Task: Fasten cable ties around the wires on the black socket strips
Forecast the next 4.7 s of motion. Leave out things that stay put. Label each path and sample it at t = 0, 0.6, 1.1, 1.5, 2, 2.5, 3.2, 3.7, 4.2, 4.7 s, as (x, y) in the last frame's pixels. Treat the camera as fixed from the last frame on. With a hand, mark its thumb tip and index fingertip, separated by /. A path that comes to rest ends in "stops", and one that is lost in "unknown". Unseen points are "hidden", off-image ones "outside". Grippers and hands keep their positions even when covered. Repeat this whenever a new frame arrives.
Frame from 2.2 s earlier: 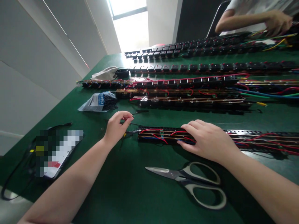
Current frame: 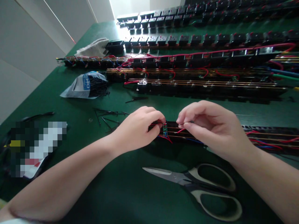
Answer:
black cable tie: (171, 123) (171, 123) (169, 127) (165, 125) (165, 123) (166, 123) (166, 124) (166, 125) (168, 124) (168, 123)
right hand: (182, 123)/(184, 124) (182, 127)/(183, 128) (178, 135)/(175, 139) (172, 133)/(170, 141) (172, 131)/(168, 138) (172, 131)/(168, 139) (169, 131)/(167, 138) (172, 127)/(166, 132) (174, 126)/(171, 129) (174, 126)/(171, 129)

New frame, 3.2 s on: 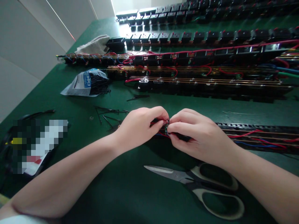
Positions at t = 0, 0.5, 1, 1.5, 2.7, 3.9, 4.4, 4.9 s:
right hand: (171, 130)/(169, 137) (175, 126)/(169, 130) (176, 124)/(174, 128) (177, 124)/(174, 127) (173, 122)/(172, 125) (178, 122)/(171, 123) (174, 121)/(168, 125) (175, 118)/(170, 123)

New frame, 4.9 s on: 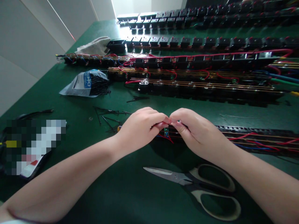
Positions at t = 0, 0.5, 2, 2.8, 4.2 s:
left hand: (160, 122)/(168, 124) (163, 122)/(166, 124) (158, 119)/(158, 123) (157, 116)/(158, 118) (158, 119)/(162, 123)
right hand: (175, 120)/(170, 125) (173, 122)/(172, 124) (172, 128)/(166, 128) (171, 130)/(164, 133) (174, 128)/(169, 133)

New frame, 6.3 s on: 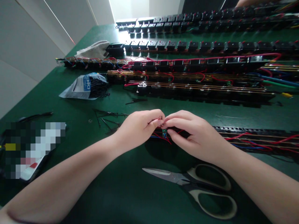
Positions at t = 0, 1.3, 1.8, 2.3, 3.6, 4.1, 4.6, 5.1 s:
black cable tie: hidden hidden hidden hidden (119, 112) (130, 102) (145, 116) (161, 132)
left hand: (159, 120)/(161, 125) (156, 123)/(157, 128) (158, 123)/(157, 127) (141, 114)/(142, 120) (114, 111)/(114, 113) (121, 113)/(119, 117) (152, 153)/(148, 156) (158, 135)/(158, 135)

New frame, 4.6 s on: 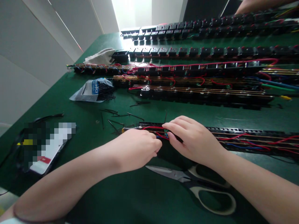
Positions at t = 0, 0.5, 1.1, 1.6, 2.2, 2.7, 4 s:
black cable tie: (148, 118) (164, 132) (166, 134) (168, 129) (167, 127) (167, 128) (169, 125)
left hand: (155, 151)/(151, 155) (161, 135)/(160, 135) (165, 135)/(162, 136) (164, 136)/(162, 136) (163, 135)/(161, 136) stops
right hand: (169, 132)/(163, 130) (170, 134)/(165, 134) (169, 133)/(165, 136) (174, 128)/(171, 129) (173, 127)/(171, 127) (171, 128)/(170, 129) (175, 121)/(177, 120)

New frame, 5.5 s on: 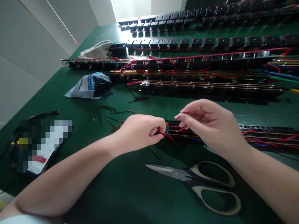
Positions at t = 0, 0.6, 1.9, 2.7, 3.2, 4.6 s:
black cable tie: (171, 121) (171, 122) (169, 124) (169, 126) (169, 127) (168, 128)
left hand: (160, 135)/(160, 134) (159, 135)/(158, 133) (158, 134)/(164, 130) (168, 137)/(162, 129) (168, 135)/(168, 136) (168, 130)/(164, 133)
right hand: (178, 116)/(181, 114) (177, 119)/(178, 118) (175, 125)/(173, 126) (173, 127)/(170, 128) (174, 126)/(170, 129) (171, 129)/(167, 130)

